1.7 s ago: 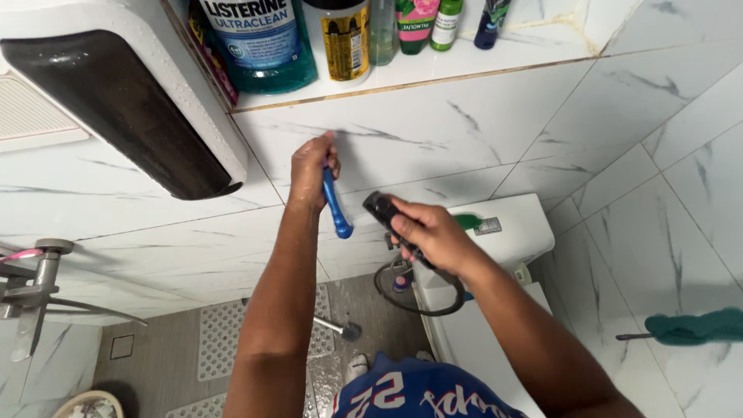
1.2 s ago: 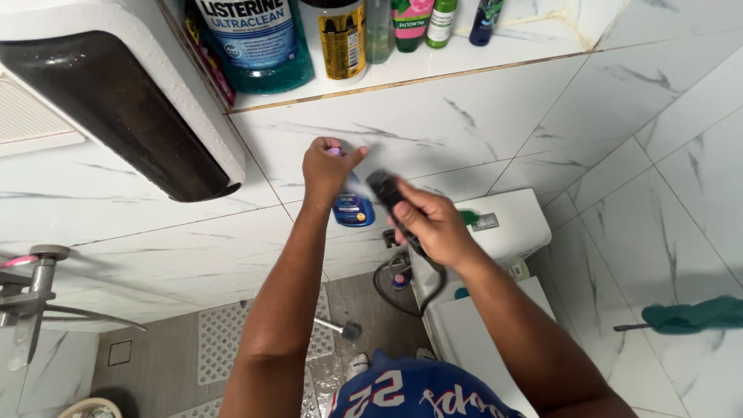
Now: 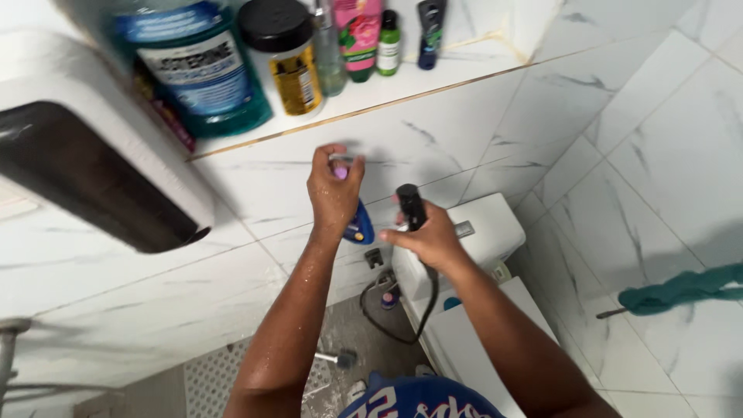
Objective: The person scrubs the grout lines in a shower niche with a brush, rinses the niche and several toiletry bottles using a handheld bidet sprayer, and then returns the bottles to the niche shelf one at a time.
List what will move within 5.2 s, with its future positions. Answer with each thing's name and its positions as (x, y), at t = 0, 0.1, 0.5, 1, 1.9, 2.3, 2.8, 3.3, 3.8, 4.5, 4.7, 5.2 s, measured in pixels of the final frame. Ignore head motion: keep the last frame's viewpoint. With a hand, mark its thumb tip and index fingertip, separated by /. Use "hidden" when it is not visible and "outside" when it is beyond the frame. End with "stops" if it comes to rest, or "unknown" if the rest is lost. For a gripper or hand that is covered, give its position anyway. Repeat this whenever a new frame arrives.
black handheld bidet sprayer: (413, 215) (419, 210) (484, 134) (488, 167) (495, 219) (547, 329) (516, 329) (505, 325) (468, 265) (351, 224) (346, 246) (333, 229)
blue shampoo bottle with purple cap: (354, 215) (374, 202) (442, 109) (455, 11) outside hidden hidden hidden (452, 17) stops
white and pink face wash tube: hidden hidden hidden hidden hidden (491, 284) (474, 271) (456, 257) (438, 243) (309, 252) (298, 250) (273, 241)
left hand: (361, 161)/(346, 155) (381, 139)/(363, 134) (482, 99)/(480, 56) outside (482, 46)/outside (470, 268)/(476, 253) (466, 298)/(480, 290) (475, 289)/(480, 286) (432, 222)/(429, 218) (298, 205)/(318, 181) (286, 210)/(293, 173) (248, 203)/(250, 196)
right hand: (383, 232)/(399, 219) (387, 226)/(400, 209) (451, 132)/(463, 130) (468, 157)/(471, 157) (478, 209)/(479, 208) (535, 316)/(552, 320) (516, 328)/(531, 314) (510, 322)/(513, 303) (471, 268)/(471, 241) (352, 221)/(337, 190) (343, 237)/(324, 210) (331, 232)/(307, 197)

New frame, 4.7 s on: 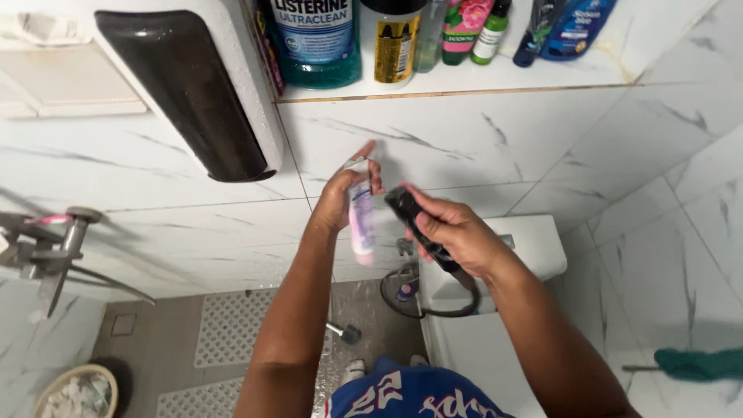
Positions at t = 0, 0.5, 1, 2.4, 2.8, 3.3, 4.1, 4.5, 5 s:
black handheld bidet sprayer: (418, 224) (414, 203) (390, 217) (554, 54) (551, 51) (555, 45) (555, 258) (583, 349) (574, 351)
white and pink face wash tube: (361, 217) (342, 202) (319, 215) outside outside outside (513, 33) stops
left hand: (362, 176)/(375, 143) (330, 159)/(333, 153) (306, 155)/(322, 146) (498, 84)/(494, 54) (491, 84)/(498, 69) (493, 83)/(498, 71) (494, 221)/(510, 216) (493, 297)/(514, 293) (521, 311)/(528, 308)
right hand: (420, 214)/(405, 184) (414, 205)/(396, 166) (392, 207)/(370, 172) (525, 41)/(537, 39) (522, 41)/(536, 40) (520, 34)/(533, 42) (544, 252)/(569, 245) (589, 349)/(594, 332) (585, 349)/(580, 334)

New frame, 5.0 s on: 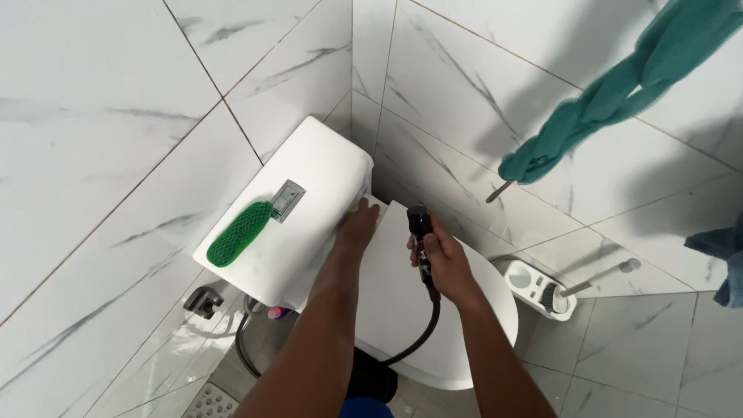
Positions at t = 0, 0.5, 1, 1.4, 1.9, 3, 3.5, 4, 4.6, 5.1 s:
black handheld bidet sprayer: (423, 242) (348, 234) outside outside hidden outside outside outside (28, 231) (81, 280)
pale yellow tube with white cap: (376, 206) (283, 204) outside hidden hidden hidden hidden hidden hidden hidden
left hand: (369, 221)/(373, 210) (318, 204)/(317, 192) outside outside outside outside unknown
right hand: (428, 233)/(415, 214) (351, 230)/(340, 183) outside unknown

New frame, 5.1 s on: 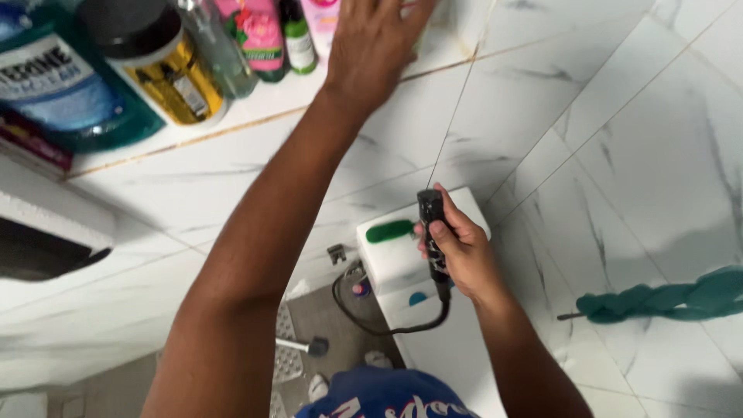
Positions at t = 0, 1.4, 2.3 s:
black handheld bidet sprayer: (433, 230) (101, 369) (133, 326)
left hand: (411, 51)/outside (131, 268)/(164, 251) (58, 312)/(101, 282)
right hand: (434, 223)/(436, 189) (77, 378)/(122, 291) (115, 325)/(124, 279)

